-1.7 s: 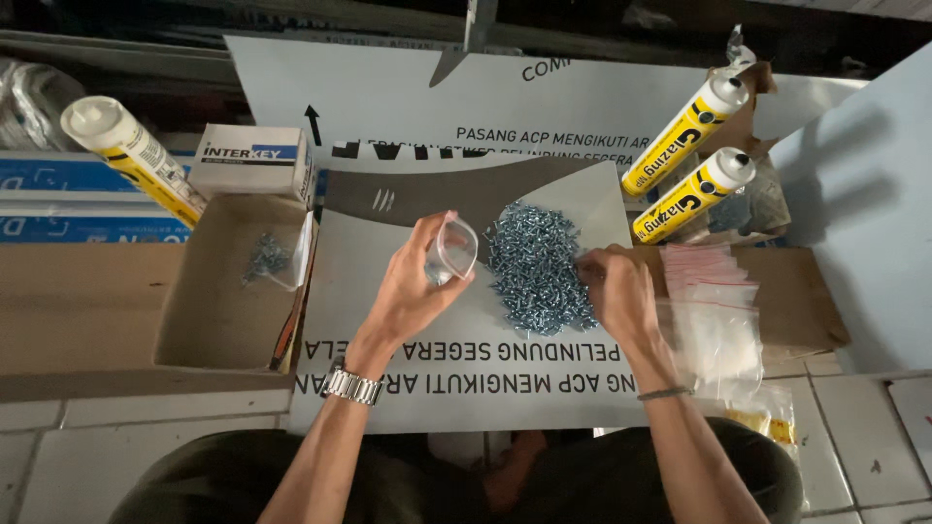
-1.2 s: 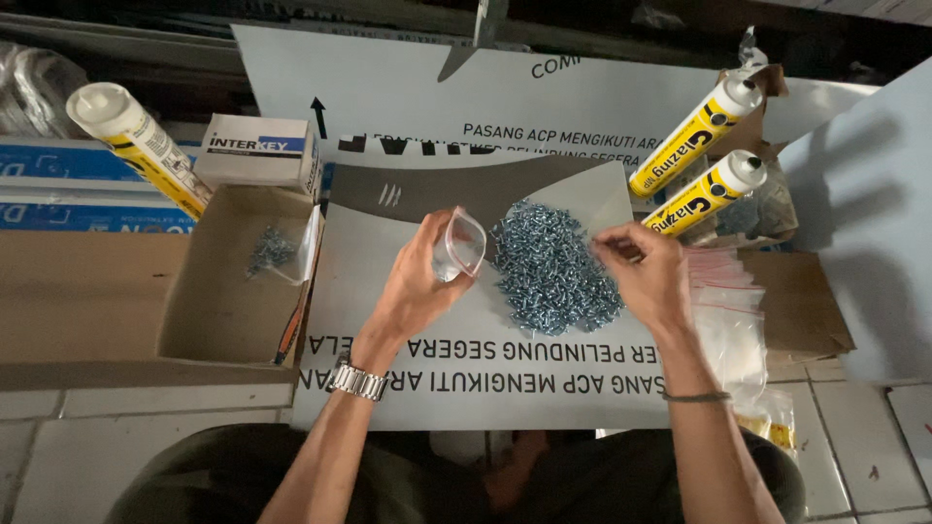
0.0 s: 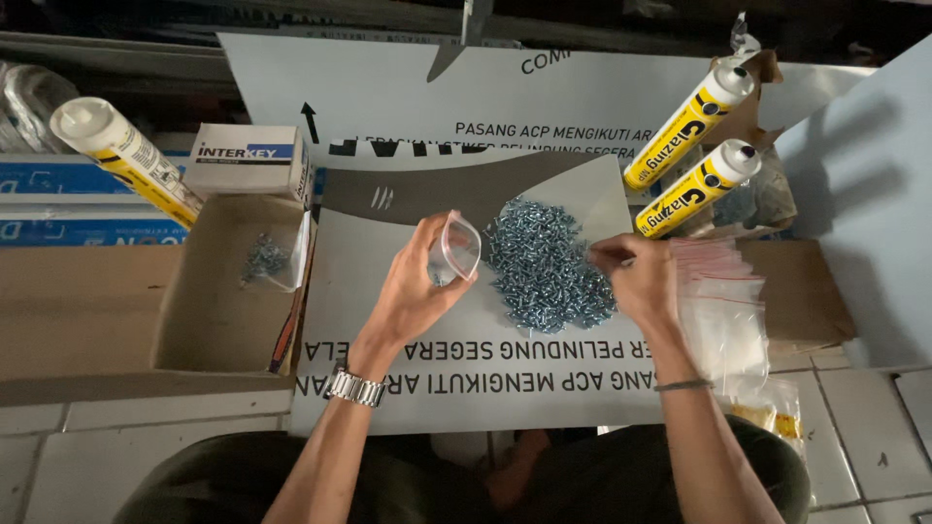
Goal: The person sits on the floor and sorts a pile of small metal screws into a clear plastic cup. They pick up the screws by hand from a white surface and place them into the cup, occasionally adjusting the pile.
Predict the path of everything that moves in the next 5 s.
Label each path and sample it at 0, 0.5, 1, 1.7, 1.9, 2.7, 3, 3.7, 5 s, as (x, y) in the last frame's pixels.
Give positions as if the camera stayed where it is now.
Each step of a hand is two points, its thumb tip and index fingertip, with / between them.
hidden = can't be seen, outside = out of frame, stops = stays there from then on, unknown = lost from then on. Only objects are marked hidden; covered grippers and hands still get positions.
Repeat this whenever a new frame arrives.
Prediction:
small clear plastic zip bag: (456, 250) (455, 246) (453, 253) (457, 254) (459, 254) (452, 210) (446, 200) (441, 204) (450, 214)
left hand: (473, 282)/(461, 217) (473, 279)/(460, 219) (472, 281)/(459, 220) (476, 282)/(463, 219) (474, 283)/(463, 220) (476, 242)/(463, 188) (469, 230)/(456, 180) (465, 229)/(448, 175) (472, 240)/(457, 189)
right hand: (586, 259)/(588, 251) (576, 237)/(579, 227) (545, 232)/(544, 220) (597, 266)/(594, 258) (585, 236)/(589, 224) (574, 250)/(567, 235) (572, 250)/(570, 242) (576, 246)/(570, 237) (543, 186)/(530, 176)

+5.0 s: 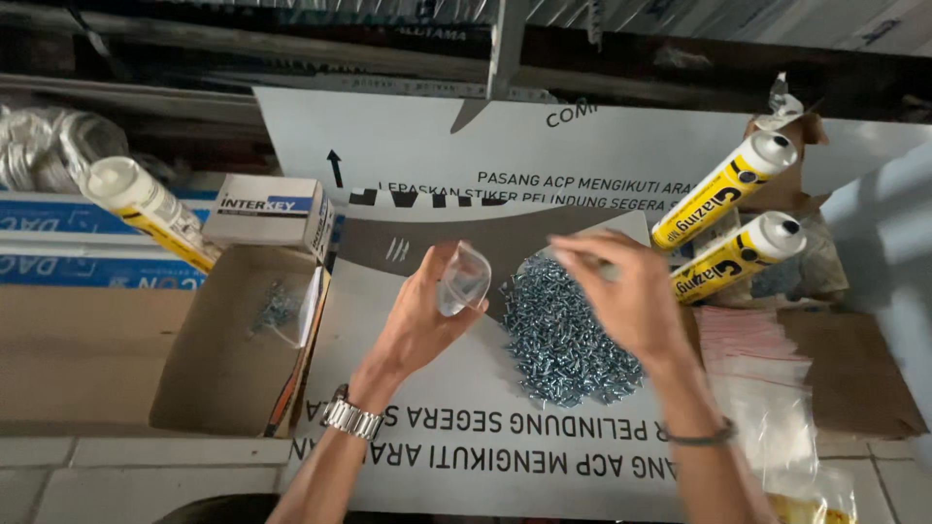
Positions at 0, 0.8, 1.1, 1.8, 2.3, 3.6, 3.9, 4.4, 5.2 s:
left hand: (485, 308)/(472, 253) (483, 308)/(468, 246) (483, 308)/(469, 246) (483, 310)/(470, 249) (487, 313)/(471, 249) (492, 316)/(477, 251) (493, 313)/(478, 248) (491, 318)/(473, 251) (500, 319)/(481, 254)
right hand: (562, 258)/(549, 245) (598, 316)/(598, 307) (600, 317)/(595, 302) (604, 317)/(601, 308) (561, 257)/(563, 246) (603, 308)/(601, 304) (616, 296)/(615, 294) (522, 273)/(515, 261) (603, 323)/(599, 309)

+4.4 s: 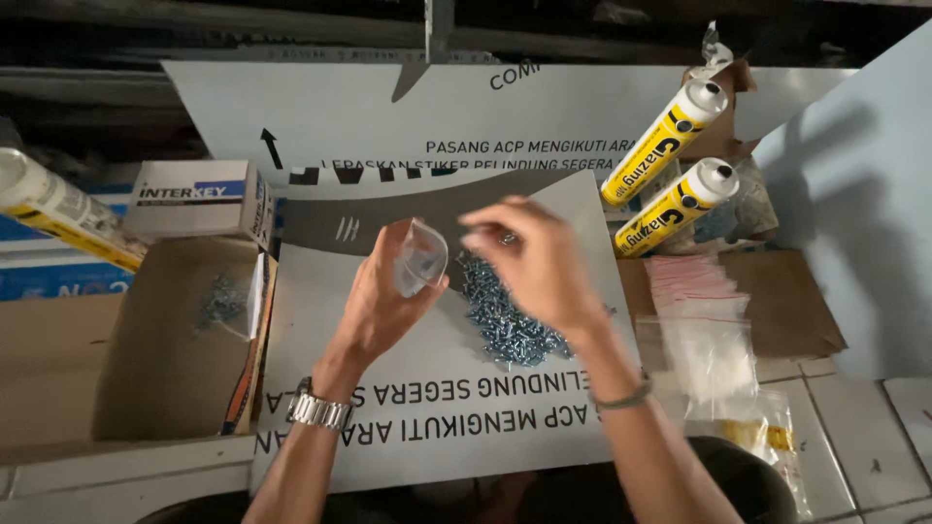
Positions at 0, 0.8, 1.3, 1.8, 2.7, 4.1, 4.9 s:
right hand: (470, 239)/(462, 227) (558, 282)/(553, 270) (551, 264)/(547, 263) (436, 235)/(429, 225) (568, 282)/(561, 274) (563, 266)/(564, 264) (566, 283)/(560, 279)

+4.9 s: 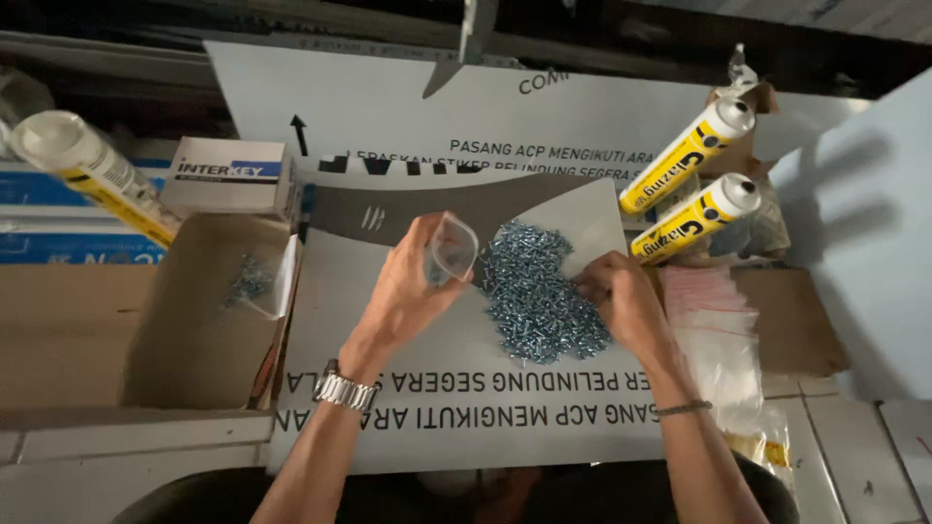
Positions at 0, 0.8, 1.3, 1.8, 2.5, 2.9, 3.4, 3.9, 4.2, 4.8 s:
right hand: (583, 287)/(578, 283) (562, 284)/(561, 276) (576, 282)/(574, 273) (478, 239)/(465, 219) (590, 273)/(592, 268) (577, 299)/(571, 288) (613, 288)/(605, 274) (596, 294)/(591, 287) (589, 292)/(587, 285) (591, 300)/(592, 297)

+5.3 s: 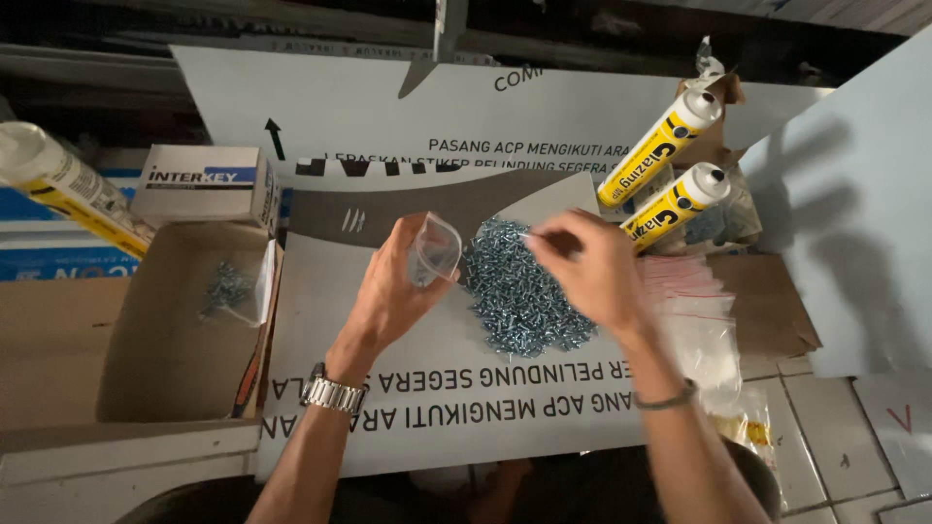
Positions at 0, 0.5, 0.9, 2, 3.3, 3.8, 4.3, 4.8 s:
small clear plastic zip bag: (434, 250) (434, 248) (435, 251) (431, 249) (411, 242) (414, 242) (416, 243) (420, 246)
left hand: (453, 280)/(438, 220) (454, 276)/(435, 217) (457, 282)/(435, 220) (456, 281)/(434, 222) (447, 267)/(416, 213) (446, 268)/(420, 211) (442, 271)/(418, 214) (447, 277)/(422, 219)
right hand: (529, 245)/(530, 240) (585, 251)/(578, 236) (575, 282)/(569, 270) (462, 237)/(453, 223) (572, 283)/(571, 272) (558, 287)/(558, 278) (555, 291)/(560, 283) (492, 238)/(493, 229)

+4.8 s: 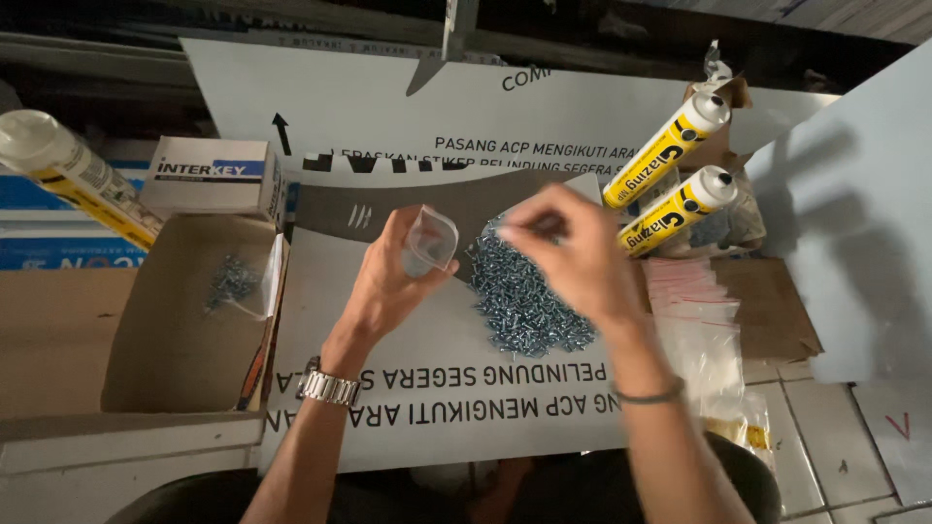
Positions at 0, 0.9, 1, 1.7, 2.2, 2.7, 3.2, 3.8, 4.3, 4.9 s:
right hand: (502, 234)/(504, 225) (579, 288)/(579, 275) (580, 286)/(580, 272) (551, 254)/(556, 242) (560, 251)/(557, 243) (554, 286)/(556, 275) (558, 283)/(550, 268) (556, 251)/(555, 249) (539, 241)/(527, 234) (546, 285)/(547, 271)

